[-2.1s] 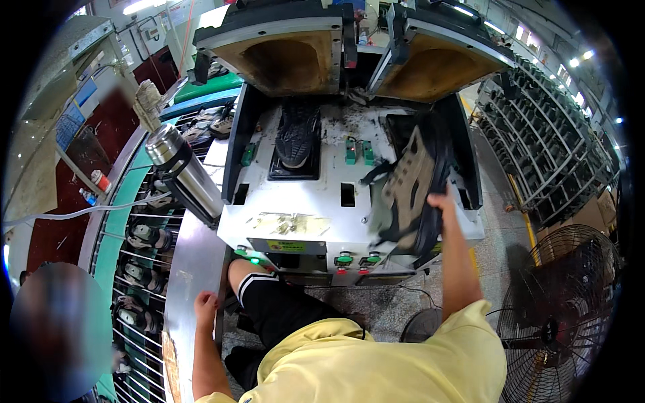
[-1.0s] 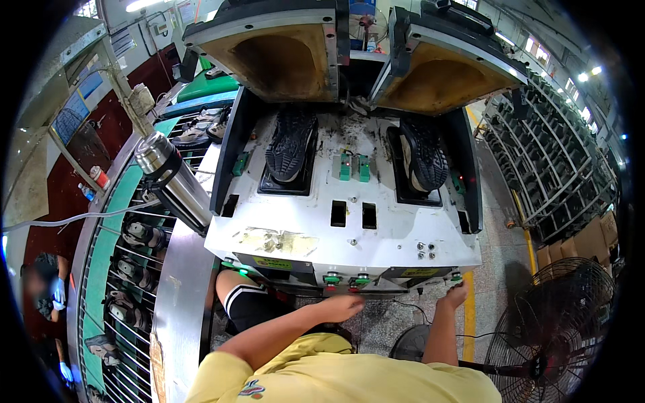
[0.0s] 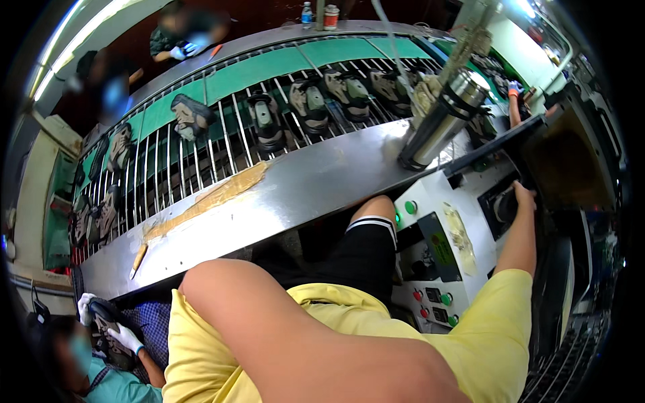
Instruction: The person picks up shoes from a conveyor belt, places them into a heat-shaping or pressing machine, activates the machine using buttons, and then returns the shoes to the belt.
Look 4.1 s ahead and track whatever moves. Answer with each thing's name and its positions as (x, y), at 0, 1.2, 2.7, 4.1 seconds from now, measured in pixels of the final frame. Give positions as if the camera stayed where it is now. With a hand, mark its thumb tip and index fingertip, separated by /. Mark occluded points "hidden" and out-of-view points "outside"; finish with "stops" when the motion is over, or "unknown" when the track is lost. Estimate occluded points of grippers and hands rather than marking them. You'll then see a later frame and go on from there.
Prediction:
tan and black sneaker: (506, 204) (520, 187) (493, 209) (232, 134)
right hand: (516, 185)/(536, 192) (530, 194)/(548, 216) (504, 235)/(510, 216) (365, 214)/(378, 190)

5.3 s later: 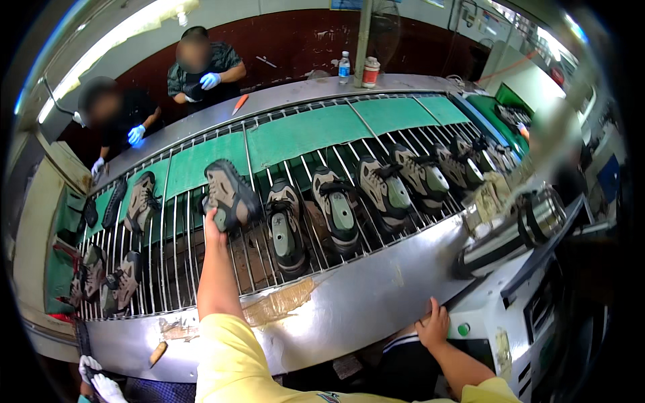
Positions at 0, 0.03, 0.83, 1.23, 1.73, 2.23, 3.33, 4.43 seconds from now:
tan and black sneaker: hidden hidden hidden hidden hidden hidden (564, 387) outside
tan and black sneaker: (232, 196) (229, 200) (332, 368) (502, 359) (564, 303) (545, 302) (552, 299) hidden
left hand: (215, 207)/(220, 203) (212, 214)/(217, 210) (283, 389)/(297, 359) (429, 360)/(433, 353) (345, 322)/(345, 325) (351, 319)/(352, 321) (430, 330)/(442, 336) outside/(368, 379)
right hand: (418, 323)/(434, 299) (418, 323)/(433, 299) (354, 393)/(359, 335) (507, 372)/(507, 338) (571, 295)/(579, 292) (557, 292)/(559, 299) unknown

